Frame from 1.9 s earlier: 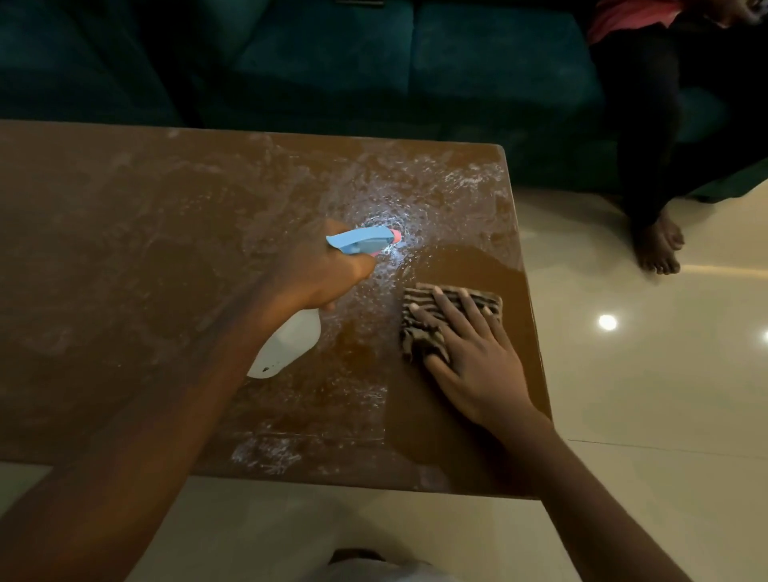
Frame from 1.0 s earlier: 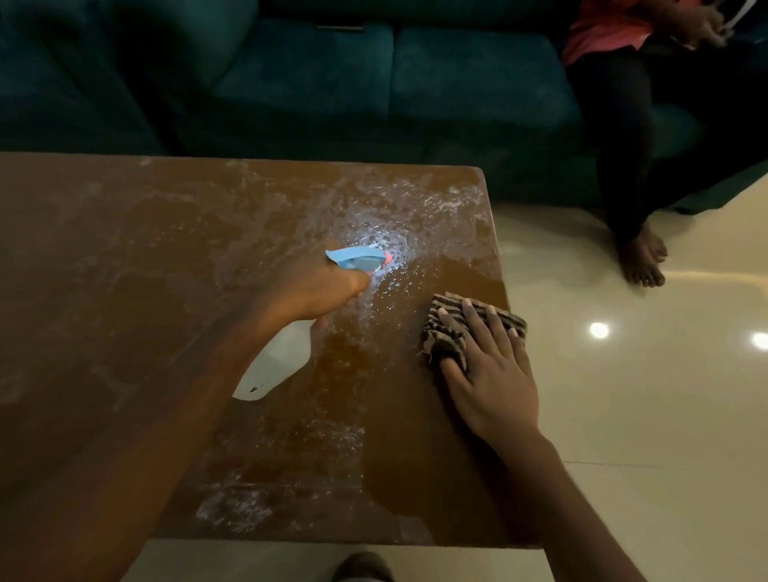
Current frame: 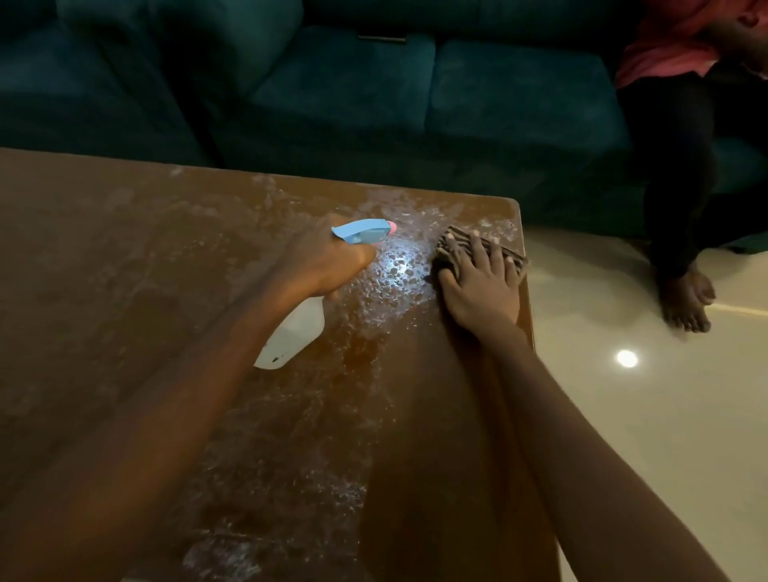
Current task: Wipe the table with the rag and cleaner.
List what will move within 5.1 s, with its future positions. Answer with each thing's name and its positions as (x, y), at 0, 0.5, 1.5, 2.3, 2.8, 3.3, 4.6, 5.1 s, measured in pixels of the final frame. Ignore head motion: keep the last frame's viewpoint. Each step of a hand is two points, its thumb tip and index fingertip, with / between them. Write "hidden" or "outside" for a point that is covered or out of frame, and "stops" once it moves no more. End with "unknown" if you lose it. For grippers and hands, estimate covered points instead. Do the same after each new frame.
white spray bottle with blue trigger head: (306, 312) (305, 311) (354, 257) (335, 250) (340, 251) (297, 256) (229, 246) (244, 273)
brown striped rag: (479, 257) (495, 266) (497, 279) (496, 217) (463, 234) (464, 234) (377, 188) (423, 237)
left hand: (370, 245)/(361, 243) (362, 245)/(353, 246) (416, 202)/(403, 196) (377, 180)/(377, 189) (388, 185)/(382, 190) (359, 195)/(339, 201) (270, 174)/(270, 184) (307, 211)/(296, 209)
right hand: (443, 267)/(454, 236) (467, 278)/(477, 247) (471, 291)/(477, 257) (474, 229)/(483, 207) (437, 249)/(440, 220) (438, 247)/(441, 218) (347, 199)/(353, 175) (399, 250)/(404, 224)

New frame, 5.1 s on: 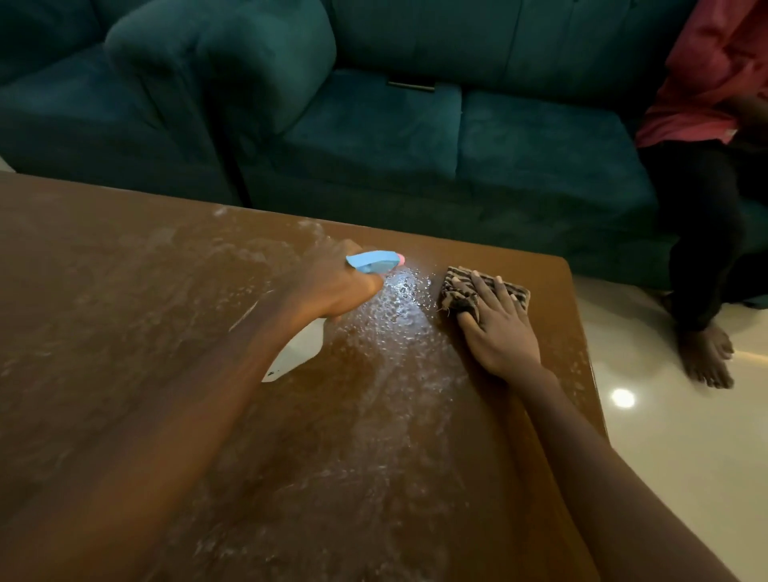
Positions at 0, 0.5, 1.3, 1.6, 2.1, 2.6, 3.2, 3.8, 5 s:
white spray bottle with blue trigger head: (307, 332) (293, 389) (263, 376) (255, 373) (253, 374) (251, 375) (227, 451) (181, 489) (116, 531)
brown striped rag: (482, 296) (485, 300) (404, 332) (472, 303) (415, 352) (401, 336) (456, 353) (365, 378) (437, 433)
left hand: (378, 271)/(363, 266) (371, 319)/(346, 312) (319, 291)/(317, 307) (303, 283)/(305, 303) (302, 291)/(306, 309) (306, 300)/(308, 316) (319, 393)/(299, 407) (265, 389)/(261, 406) (265, 466)/(224, 494)
right hand: (459, 310)/(460, 281) (461, 312)/(463, 285) (381, 351)/(371, 311) (443, 314)/(450, 286) (401, 377)/(384, 332) (383, 352)/(375, 314) (431, 367)/(430, 333) (333, 399)/(330, 352) (415, 458)/(410, 402)

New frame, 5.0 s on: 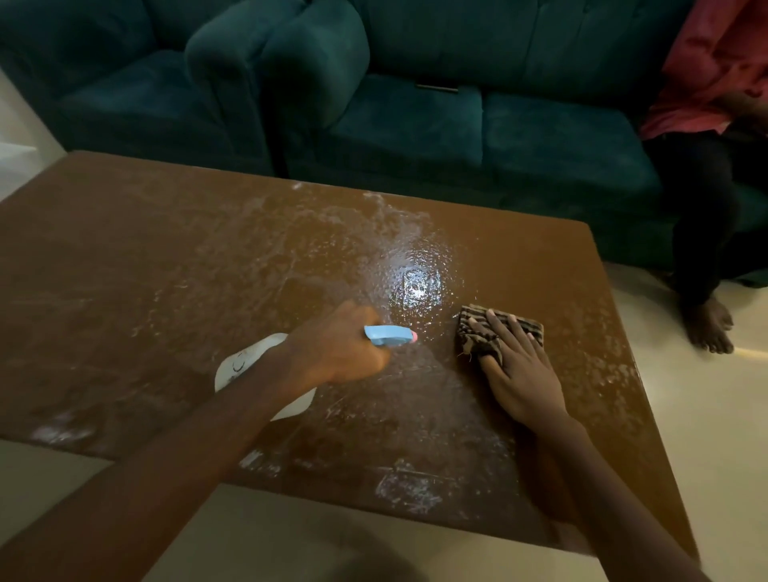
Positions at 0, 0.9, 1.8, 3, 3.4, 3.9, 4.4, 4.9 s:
white spray bottle with blue trigger head: (292, 374) (295, 391) (244, 510) (257, 499) (252, 503) (188, 506) (121, 512) (100, 478)
brown striped rag: (498, 336) (510, 358) (507, 401) (448, 478) (525, 472) (417, 477) (404, 401) (327, 448)
left hand: (383, 342)/(364, 351) (361, 323)/(346, 337) (343, 446)/(315, 455) (324, 403)/(325, 415) (311, 406)/(314, 416) (250, 410)/(253, 412) (204, 429)/(193, 439) (158, 374)/(156, 374)
right hand: (483, 352)/(473, 318) (487, 373)/(484, 334) (484, 418)/(475, 371) (424, 518)/(416, 457) (485, 491)/(496, 434) (401, 518)/(386, 456) (371, 416)/(381, 369) (317, 490)/(296, 438)

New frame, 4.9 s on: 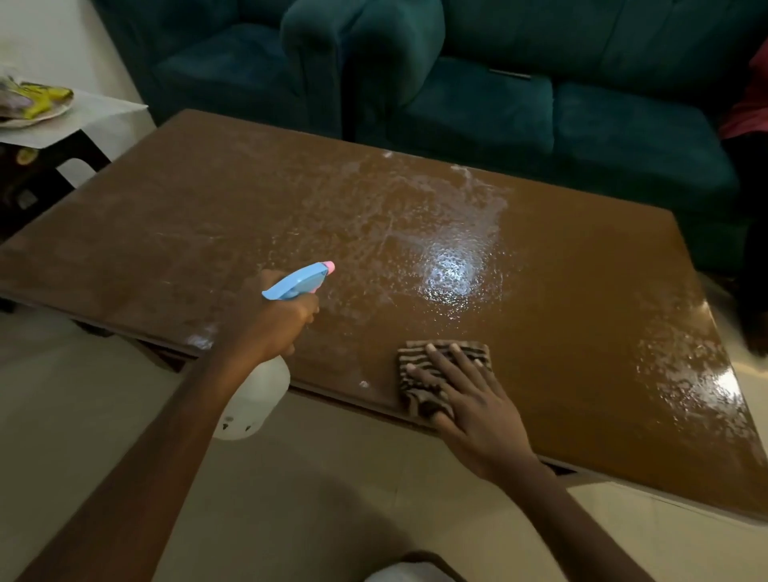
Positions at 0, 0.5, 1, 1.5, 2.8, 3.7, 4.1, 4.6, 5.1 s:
white spray bottle with blue trigger head: (270, 370) (271, 358) (335, 322) (340, 287) (358, 234) (365, 217) (364, 213) (374, 207) (385, 186)
brown striped rag: (443, 376) (379, 365) (500, 336) (531, 299) (480, 262) (483, 195) (482, 226) (463, 213) (529, 219)
left hand: (314, 292)/(313, 291) (305, 280)/(309, 288) (397, 261)/(391, 270) (401, 235)/(393, 235) (406, 193)/(401, 195) (407, 166)/(400, 176) (404, 164)/(399, 175) (420, 164)/(409, 169) (434, 151)/(423, 147)
right hand: (434, 409)/(413, 365) (363, 401)/(343, 362) (485, 360)/(466, 322) (505, 308)/(511, 277) (463, 277)/(454, 249) (454, 196)/(462, 182) (471, 234)/(462, 216) (445, 222)/(443, 199) (507, 223)/(514, 206)

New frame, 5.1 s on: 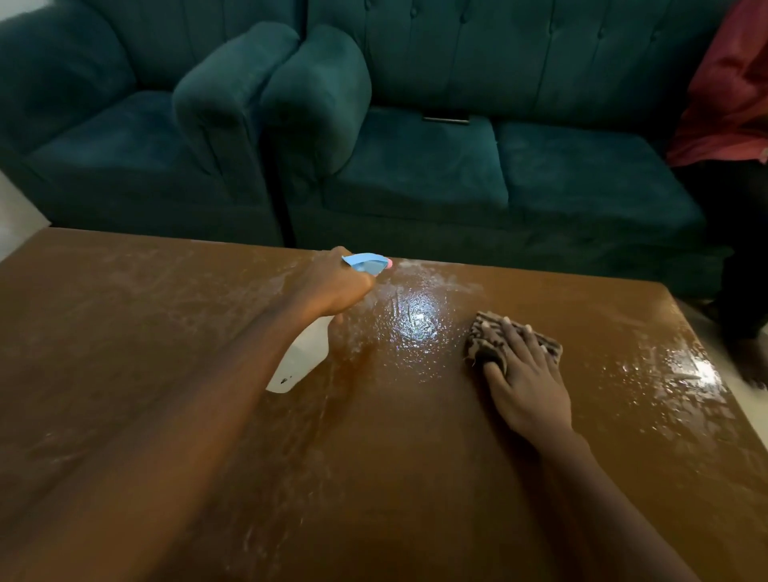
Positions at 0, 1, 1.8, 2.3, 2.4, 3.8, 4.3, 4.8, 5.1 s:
white spray bottle with blue trigger head: (313, 332) (301, 332) (260, 333) (210, 331) (208, 335) (177, 361) (159, 420) (125, 421) (108, 418)
brown striped rag: (511, 344) (469, 271) (422, 316) (400, 268) (373, 259) (361, 311) (365, 313) (287, 326) (321, 364)
left hand: (373, 276)/(358, 268) (343, 257)/(342, 270) (312, 265)/(305, 270) (266, 270)/(254, 266) (265, 270)/(254, 266) (239, 296)/(232, 293) (235, 345)/(218, 327) (191, 340)/(186, 332) (172, 324)/(172, 344)
right hand: (485, 357)/(489, 322) (437, 276)/(443, 255) (398, 327)/(402, 301) (370, 273)/(380, 254) (341, 266)/(351, 246) (337, 326)/(340, 296) (338, 325)/(345, 298) (254, 343)/(259, 311) (301, 384)/(302, 343)

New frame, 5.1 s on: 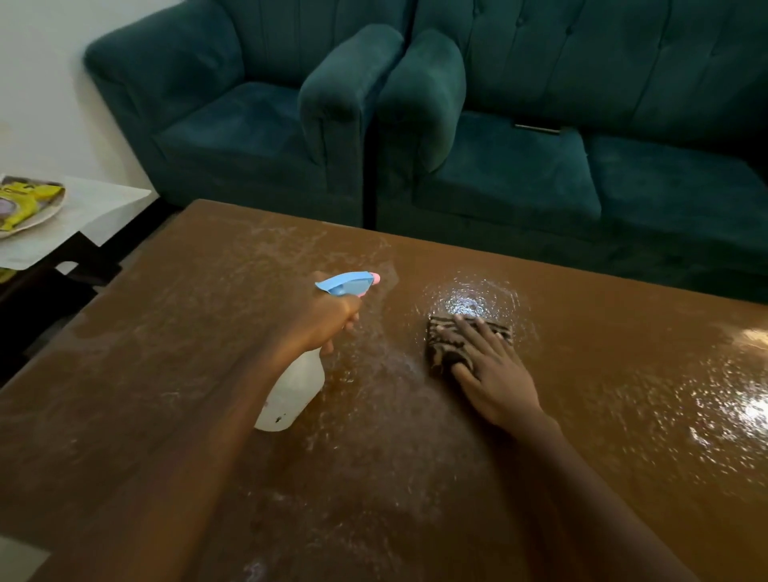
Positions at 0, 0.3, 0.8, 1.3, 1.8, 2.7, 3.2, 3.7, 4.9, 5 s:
white spray bottle with blue trigger head: (305, 364) (304, 368) (304, 375) (271, 429) (231, 476) (216, 466) (215, 468) (175, 536) outside outside
brown striped rag: (467, 343) (420, 293) (472, 351) (477, 360) (469, 352) (385, 357) (453, 438) (468, 439) (349, 461) (330, 520)
left hand: (358, 291)/(353, 308) (353, 295)/(348, 303) (369, 314)/(360, 317) (365, 386)/(348, 387) (294, 382)/(289, 393) (285, 380)/(281, 386) (308, 399)/(302, 396) (300, 480)/(263, 506) (203, 501)/(204, 488) (197, 508)/(199, 495)
right hand: (452, 359)/(443, 323) (392, 304)/(393, 279) (452, 364)/(450, 331) (457, 371)/(455, 341) (436, 361)/(440, 328) (350, 373)/(357, 335) (436, 461)/(431, 410) (443, 456)/(440, 407) (312, 491)/(318, 427) (302, 564)/(297, 486)

